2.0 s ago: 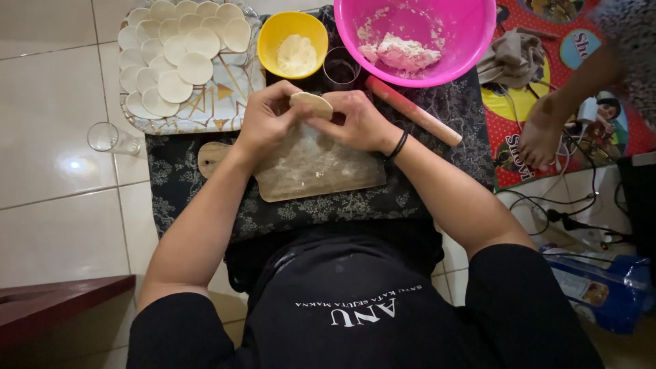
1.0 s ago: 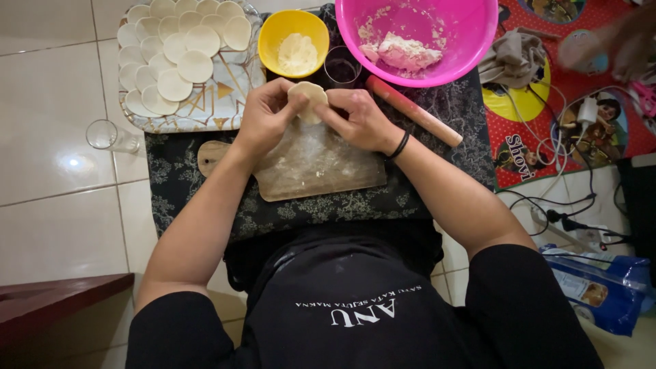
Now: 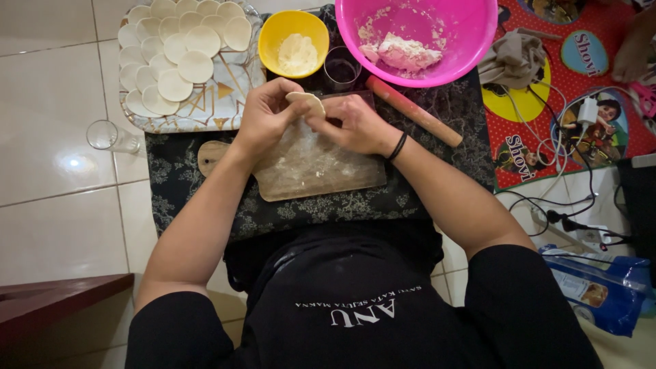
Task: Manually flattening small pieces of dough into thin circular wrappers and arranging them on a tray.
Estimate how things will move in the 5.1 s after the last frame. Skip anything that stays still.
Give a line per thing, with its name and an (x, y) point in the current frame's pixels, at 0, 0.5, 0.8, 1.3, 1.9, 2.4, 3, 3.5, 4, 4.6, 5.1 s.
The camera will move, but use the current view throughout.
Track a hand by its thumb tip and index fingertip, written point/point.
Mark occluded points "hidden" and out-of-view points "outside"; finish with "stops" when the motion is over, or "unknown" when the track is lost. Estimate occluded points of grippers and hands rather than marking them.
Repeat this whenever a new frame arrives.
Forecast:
left hand: (316, 103)/(308, 97) (319, 102)/(313, 99) (319, 102)/(312, 96) (322, 110)/(313, 94) (321, 115)/(314, 102) (308, 113)/(300, 108) (319, 103)/(315, 99) (329, 114)/(322, 103) (318, 104)/(312, 101) (330, 110)/(323, 100) (325, 96)/(320, 93)
right hand: (309, 125)/(316, 134) (307, 127)/(321, 132) (312, 119)/(324, 128) (309, 125)/(324, 130) (313, 123)/(319, 131) (313, 127)/(322, 135) (315, 125)/(323, 124) (314, 130)/(323, 128) (314, 124)/(330, 127) (313, 124)/(325, 126) (313, 126)/(331, 126)

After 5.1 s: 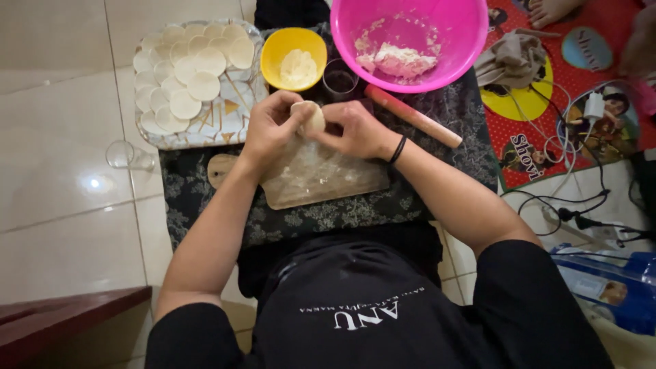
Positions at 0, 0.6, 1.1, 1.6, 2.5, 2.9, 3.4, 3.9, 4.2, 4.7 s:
left hand: (319, 107)/(314, 105) (315, 108)/(310, 105) (315, 109)/(310, 106) (311, 114)/(308, 108) (317, 117)/(310, 112) (328, 124)/(321, 119) (317, 112)/(311, 109) (312, 110)/(313, 112) stops

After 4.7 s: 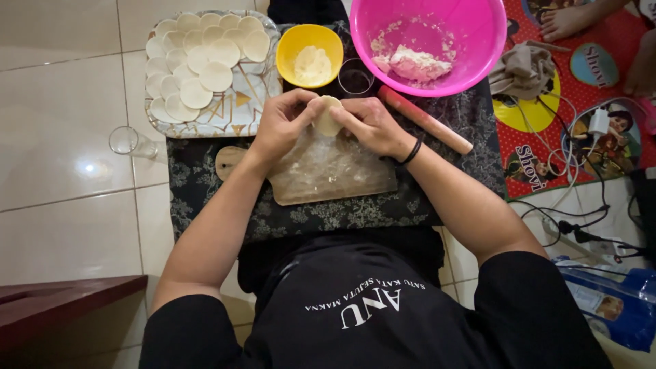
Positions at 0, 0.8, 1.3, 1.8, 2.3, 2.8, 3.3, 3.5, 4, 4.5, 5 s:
round dough wrapper: (327, 115) (324, 115) (325, 117) (328, 123) (329, 114) (331, 118) (327, 117) (333, 116) (332, 119) (328, 101) (323, 109)
left hand: (326, 104)/(328, 105) (326, 105)/(323, 104) (327, 107)/(327, 108) (326, 107)/(328, 106) (325, 103)/(322, 90) (328, 108)/(324, 97) (326, 103)/(322, 99) (331, 109)/(326, 103) (334, 120)/(329, 113) (323, 101)/(318, 98) (329, 109)/(323, 106)
right hand: (331, 110)/(341, 135) (328, 118)/(340, 139) (328, 114)/(344, 137) (329, 111)/(344, 138) (328, 116)/(334, 123) (328, 118)/(332, 122) (325, 126)/(330, 123) (328, 126)/(334, 124) (327, 131)/(329, 128) (330, 112)/(336, 112) (329, 111)/(334, 114)

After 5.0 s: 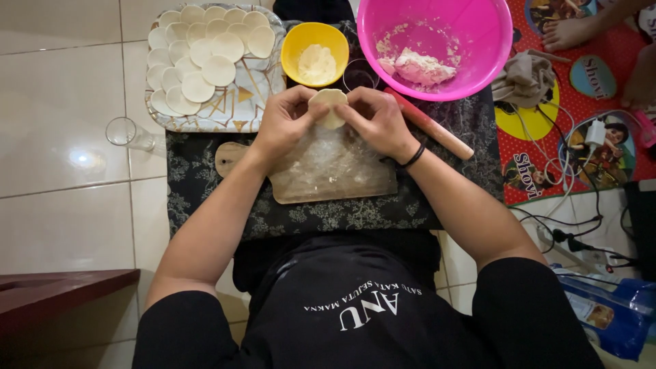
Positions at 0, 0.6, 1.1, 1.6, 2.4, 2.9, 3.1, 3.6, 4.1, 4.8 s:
left hand: (336, 107)/(329, 104) (333, 107)/(330, 105) (331, 107)/(330, 105) (336, 108)/(327, 100) (339, 111)/(330, 105) (333, 113)/(324, 112) (336, 111)/(329, 112) (332, 109)/(326, 114) (336, 114)/(329, 113) (336, 120)/(329, 121)
right hand: (335, 109)/(339, 112) (331, 111)/(334, 112) (335, 106)/(336, 101) (333, 111)/(336, 105) (322, 124)/(330, 123) (320, 128)/(330, 128) (322, 125)/(336, 127) (325, 125)/(339, 133) (330, 122)/(341, 142) (323, 135)/(336, 138)

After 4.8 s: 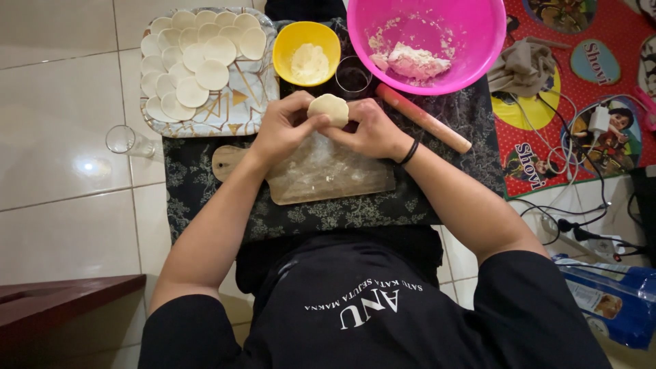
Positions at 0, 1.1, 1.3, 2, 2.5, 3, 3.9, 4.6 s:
round dough wrapper: (328, 111) (321, 106) (321, 114) (330, 124) (330, 126) (331, 130) (330, 129) (326, 118)
left hand: (331, 117)/(323, 118) (324, 104)/(320, 111) (320, 100)/(324, 106) (327, 109)/(328, 111) stops
right hand: (317, 133)/(331, 135) (325, 113)/(341, 135) (326, 114)/(342, 138) (325, 117)/(345, 137) (327, 115)/(342, 135) (328, 113)/(338, 133) (323, 126)/(339, 139) (322, 128)/(336, 140)

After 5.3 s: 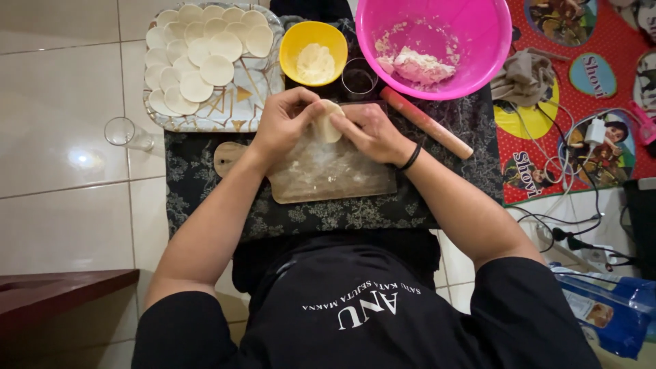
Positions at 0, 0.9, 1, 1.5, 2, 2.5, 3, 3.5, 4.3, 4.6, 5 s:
round dough wrapper: (328, 121) (326, 123) (326, 124) (330, 118) (326, 117) (333, 111) (335, 109) (335, 110) (334, 116) (332, 117) (332, 111)
left hand: (328, 107)/(327, 110) (330, 105)/(329, 108) (330, 107)/(327, 110) (332, 108)/(329, 111) (331, 105)/(328, 115) (330, 104)/(332, 115) (333, 111)/(327, 124) (337, 114)/(323, 126) (331, 111)/(324, 131) (330, 105)/(333, 113) (332, 113)/(326, 87)
right hand: (333, 118)/(347, 140) (331, 123)/(348, 141) (331, 124)/(352, 144) (331, 123)/(349, 140) (331, 121)/(349, 140) (336, 120)/(350, 140) (330, 127)/(344, 139) (327, 130)/(341, 140) (342, 110)/(359, 140) (335, 117)/(358, 142) (337, 117)/(359, 141)

